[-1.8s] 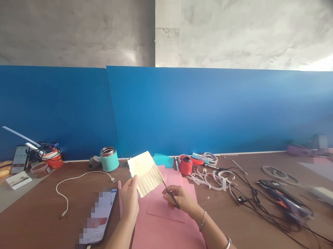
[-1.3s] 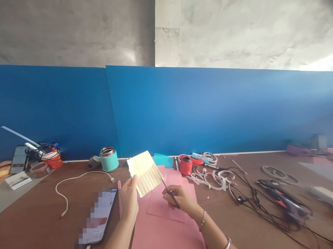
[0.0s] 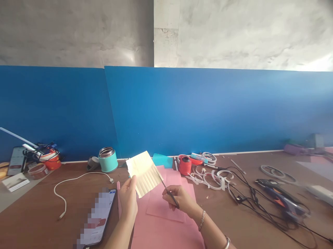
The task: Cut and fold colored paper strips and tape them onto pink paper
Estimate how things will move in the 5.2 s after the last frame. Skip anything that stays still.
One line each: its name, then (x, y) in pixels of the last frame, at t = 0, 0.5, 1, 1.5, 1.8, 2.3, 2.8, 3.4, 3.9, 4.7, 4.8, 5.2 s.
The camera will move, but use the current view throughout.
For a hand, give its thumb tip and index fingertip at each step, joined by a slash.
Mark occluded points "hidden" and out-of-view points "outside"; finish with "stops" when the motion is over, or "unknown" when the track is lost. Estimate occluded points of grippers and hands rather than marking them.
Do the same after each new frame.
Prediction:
pale yellow creased paper sheet: (144, 174) (144, 174) (144, 174) (148, 175) (149, 176) (149, 176) (149, 176) (152, 177) (152, 177) (155, 179) stops
left hand: (136, 177)/(130, 193) (136, 177)/(130, 192) (136, 176)/(131, 190) (139, 177)/(135, 190) (141, 178)/(136, 191) (140, 178)/(136, 190) (140, 177)/(136, 191) (146, 178)/(146, 188) (146, 179)/(148, 184) (148, 179)/(150, 184) stops
right hand: (164, 197)/(164, 199) (165, 197)/(165, 200) (164, 198)/(164, 199) (164, 196)/(164, 196) (164, 195)/(163, 195) (164, 195)/(165, 197) (164, 195)/(164, 195) (166, 194)/(167, 195) (166, 194)/(168, 195) (166, 193)/(167, 191) stops

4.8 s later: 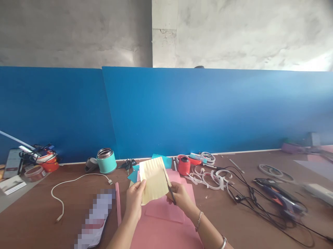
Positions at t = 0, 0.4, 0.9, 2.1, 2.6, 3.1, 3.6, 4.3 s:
pale yellow creased paper sheet: (153, 180) (154, 181) (154, 181) (157, 183) (157, 183) (158, 184) (160, 186) (161, 187)
left hand: (148, 180)/(150, 182) (148, 180)/(151, 183) (148, 180)/(150, 185) (150, 181)/(150, 191) (150, 182)/(150, 191) (150, 182)/(144, 195) (151, 183)/(142, 194) (153, 185)/(145, 196)
right hand: (166, 194)/(166, 192) (168, 194)/(166, 191) (169, 195)/(167, 192) (171, 193)/(167, 191) (171, 192)/(170, 192) (172, 193)/(170, 192) (172, 191)/(170, 190) (174, 192)/(172, 190)

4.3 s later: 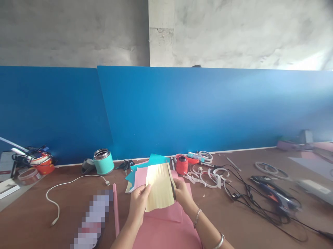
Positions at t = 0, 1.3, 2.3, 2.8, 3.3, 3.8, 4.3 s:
pale yellow creased paper sheet: (159, 187) (158, 187) (154, 203) (154, 203) (154, 203) (160, 193) (162, 176)
black-handled scissors: (172, 185) (172, 185) (173, 189) (180, 183) (180, 186) (184, 185) (184, 185)
turquoise paper sheet: (132, 174) (132, 174) (132, 174) (132, 171) (125, 162) (144, 182) (147, 191)
left hand: (151, 185)/(142, 196) (150, 185)/(142, 197) (129, 180)/(128, 177) (128, 172)/(126, 174) (118, 157)/(117, 157) (132, 174)/(132, 172) (138, 192)/(139, 188)
right hand: (172, 191)/(170, 190) (170, 191)/(170, 191) (175, 195)/(176, 188) (183, 189)/(183, 182) (184, 191)/(183, 184) (165, 193)/(168, 181) (162, 202)/(157, 197)

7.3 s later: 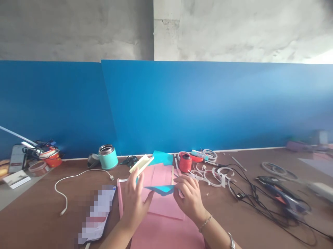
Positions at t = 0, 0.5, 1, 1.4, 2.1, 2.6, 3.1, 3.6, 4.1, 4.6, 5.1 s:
turquoise paper sheet: (159, 188) (161, 180) (159, 191) stops
left hand: (150, 190)/(145, 173) (152, 179)/(160, 175) (151, 202)/(156, 202) (149, 202)/(153, 204) (148, 198)/(147, 204) (148, 197)/(147, 204) (154, 199)/(167, 203) (152, 200)/(164, 203) (134, 202)/(150, 206) (135, 201)/(147, 207) (150, 201)/(152, 206)
right hand: (178, 188)/(174, 190) (177, 179)/(173, 182) (174, 198)/(170, 202) (180, 199)/(177, 203) (179, 197)/(180, 201) (179, 197)/(180, 201) (176, 198)/(166, 200) (174, 200)/(165, 203) (187, 199)/(176, 204) (179, 198)/(175, 201) (179, 198)/(177, 202)

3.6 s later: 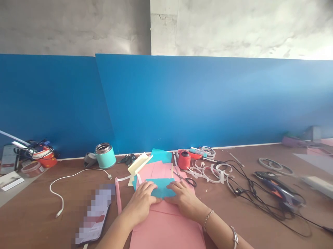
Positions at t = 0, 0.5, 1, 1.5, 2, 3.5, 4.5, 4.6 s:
left hand: (151, 198)/(163, 201) (133, 201)/(150, 205) (134, 200)/(146, 206) (149, 199)/(152, 204) (149, 193)/(147, 199) (137, 198)/(148, 204) (146, 196)/(150, 202) (145, 195)/(149, 202)
right hand: (173, 198)/(165, 201) (186, 196)/(176, 202) (178, 196)/(175, 199) (179, 195)/(176, 200) (178, 191)/(179, 197) (189, 195)/(178, 198) (181, 191)/(178, 194) (181, 189)/(178, 194)

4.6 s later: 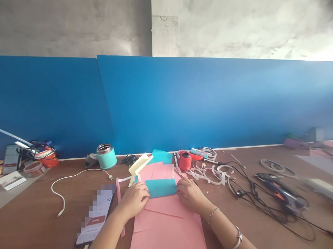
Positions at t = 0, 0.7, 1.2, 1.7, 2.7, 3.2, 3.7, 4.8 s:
left hand: (146, 196)/(149, 203) (145, 190)/(146, 194) (156, 193)/(164, 194) (138, 195)/(148, 201) (147, 187)/(147, 194) (146, 186)/(147, 191) (152, 188)/(162, 189) (147, 189)/(148, 197)
right hand: (182, 191)/(179, 195) (181, 189)/(180, 192) (173, 192)/(164, 195) (186, 194)/(177, 196) (179, 186)/(178, 191) (179, 185)/(177, 189) (174, 189)/(163, 189) (178, 187)/(177, 192)

